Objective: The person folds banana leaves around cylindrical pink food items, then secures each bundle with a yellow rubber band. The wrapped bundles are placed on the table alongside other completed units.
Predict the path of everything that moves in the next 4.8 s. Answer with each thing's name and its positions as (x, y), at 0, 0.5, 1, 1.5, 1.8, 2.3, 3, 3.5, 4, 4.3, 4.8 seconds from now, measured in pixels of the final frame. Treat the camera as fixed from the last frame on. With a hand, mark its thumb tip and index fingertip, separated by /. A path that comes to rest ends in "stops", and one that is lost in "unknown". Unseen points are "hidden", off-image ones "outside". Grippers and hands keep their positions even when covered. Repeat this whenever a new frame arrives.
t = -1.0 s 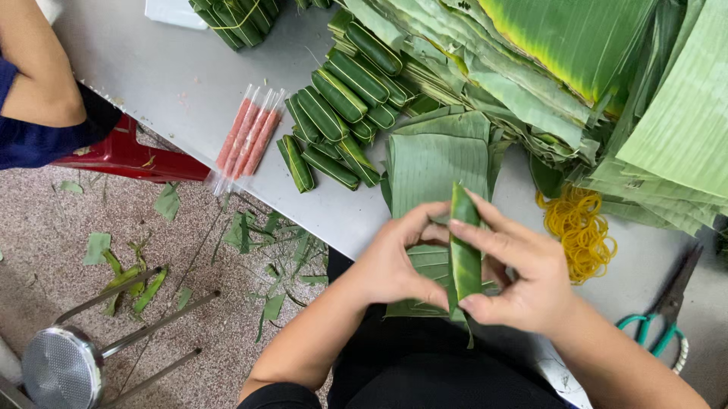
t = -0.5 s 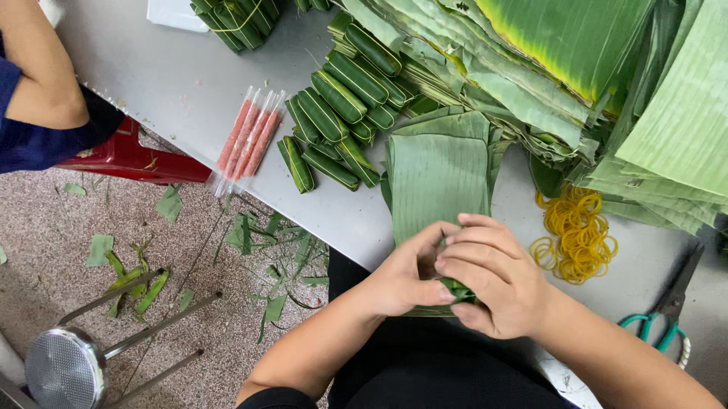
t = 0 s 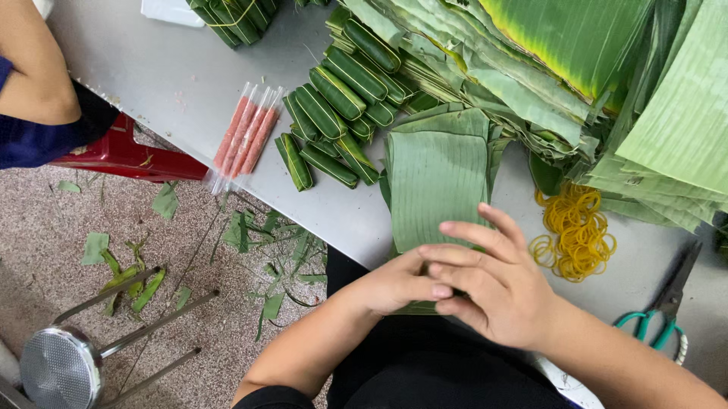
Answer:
banana leaf bundle: (453, 289) (466, 280) (470, 294) (463, 283) (469, 276) (467, 267) (443, 245) (421, 257) (423, 242) (416, 294) (323, 207)
yellow rubber band: hidden hidden hidden hidden (588, 226) (529, 236) (430, 252) (456, 227) (417, 253) (435, 295) (324, 206)
left hand: (451, 290)/(482, 262) (445, 295)/(475, 261) (462, 321)/(470, 259) (465, 332)/(460, 230) (475, 331)/(463, 227) (454, 326)/(480, 223) (453, 298)/(454, 210) (458, 270)/(397, 231) (446, 282)/(405, 193) (407, 345)/(420, 244) (337, 214)/(320, 186)
right hand: (435, 301)/(437, 266) (480, 264)/(458, 260) (470, 263)/(461, 259) (563, 212)/(572, 209) (568, 209)/(577, 208) (494, 262)/(489, 256) (451, 291)/(460, 283) (475, 233)/(443, 203) (443, 283)/(426, 232) (444, 249)/(429, 258) (350, 171)/(376, 155)

